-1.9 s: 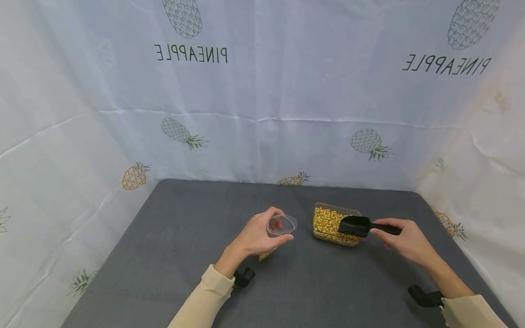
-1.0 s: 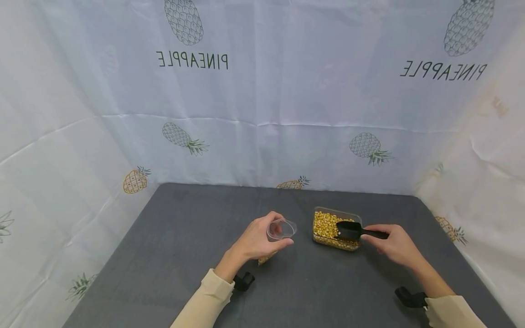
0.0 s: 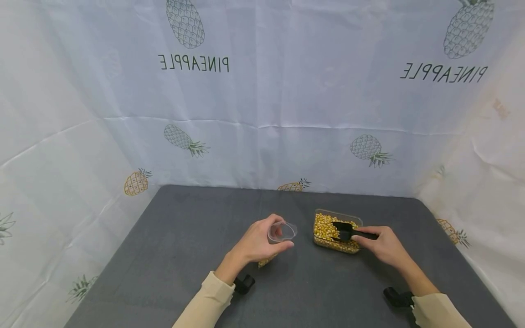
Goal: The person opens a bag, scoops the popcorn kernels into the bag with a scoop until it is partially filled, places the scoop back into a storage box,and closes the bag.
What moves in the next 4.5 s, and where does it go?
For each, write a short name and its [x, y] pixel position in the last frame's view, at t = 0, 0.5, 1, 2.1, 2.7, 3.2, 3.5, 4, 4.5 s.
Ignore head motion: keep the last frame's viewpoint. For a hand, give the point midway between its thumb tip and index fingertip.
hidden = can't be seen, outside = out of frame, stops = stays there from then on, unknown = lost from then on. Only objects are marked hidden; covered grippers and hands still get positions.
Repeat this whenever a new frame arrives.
black plastic scoop: [349, 232] [347, 232] [355, 232] [354, 226] [345, 222] [335, 224] [329, 224] [322, 227] [316, 231]
right hand: [356, 237] [354, 236] [365, 236] [369, 232] [361, 226] [351, 228] [344, 229] [336, 230] [329, 234]

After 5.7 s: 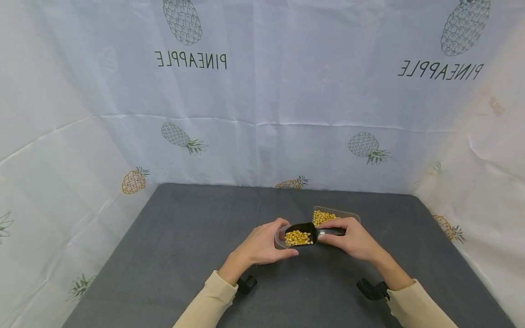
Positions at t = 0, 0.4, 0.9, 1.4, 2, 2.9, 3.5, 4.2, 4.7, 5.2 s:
black plastic scoop: [309, 234] [307, 234] [305, 234] [305, 235] [319, 232] [337, 228] [352, 227] [365, 231] [361, 232] [354, 233]
left hand: [295, 241] [295, 243] [295, 243] [295, 243] [294, 240] [286, 232] stops
right hand: [319, 236] [314, 236] [312, 236] [313, 236] [329, 234] [350, 230] [363, 230] [376, 233] [371, 235] [363, 236]

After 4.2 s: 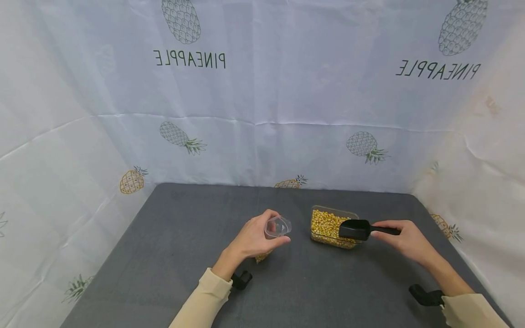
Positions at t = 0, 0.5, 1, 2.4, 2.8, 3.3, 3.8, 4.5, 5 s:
black plastic scoop: [363, 230] [359, 231] [353, 232] [342, 230] [344, 229] [349, 227] [354, 226] [350, 222] [343, 219]
right hand: [375, 232] [370, 234] [362, 235] [348, 234] [351, 233] [360, 232] [366, 231] [364, 227] [357, 222]

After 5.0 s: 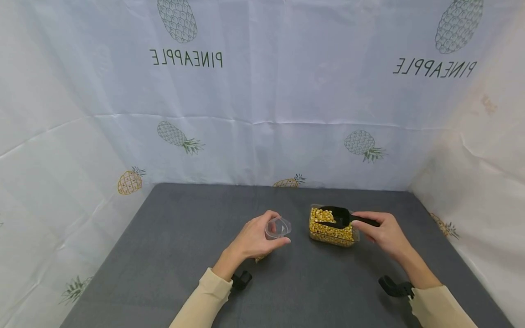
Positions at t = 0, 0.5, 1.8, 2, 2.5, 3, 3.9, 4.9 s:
black plastic scoop: [341, 218] [329, 217] [305, 225] [303, 225] [300, 227] [299, 228] [300, 229] [317, 221]
right hand: [355, 221] [342, 220] [314, 227] [314, 227] [310, 228] [307, 231] [309, 230] [329, 223]

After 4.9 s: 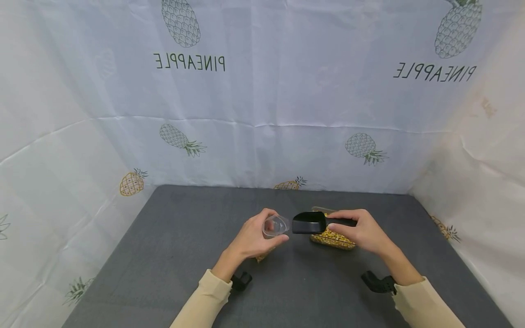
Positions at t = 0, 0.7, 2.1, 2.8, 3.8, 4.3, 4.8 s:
black plastic scoop: [317, 223] [339, 227] [358, 231] [361, 223] [346, 225] [339, 225] [339, 225]
right hand: [330, 225] [352, 230] [370, 233] [372, 225] [354, 227] [347, 227] [346, 228]

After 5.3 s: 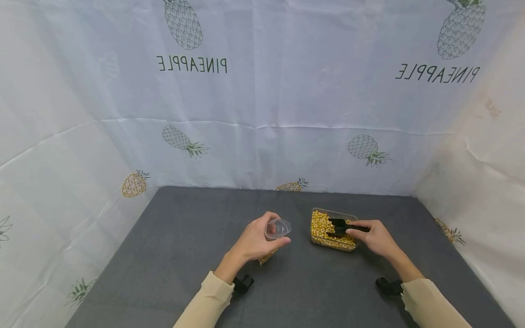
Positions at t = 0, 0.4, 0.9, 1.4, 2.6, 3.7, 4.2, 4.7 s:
black plastic scoop: [341, 228] [342, 227] [343, 225] [347, 223] [343, 219] [328, 220] [318, 222] [311, 226]
right hand: [349, 230] [351, 230] [355, 229] [358, 227] [357, 223] [341, 221] [332, 223] [323, 227]

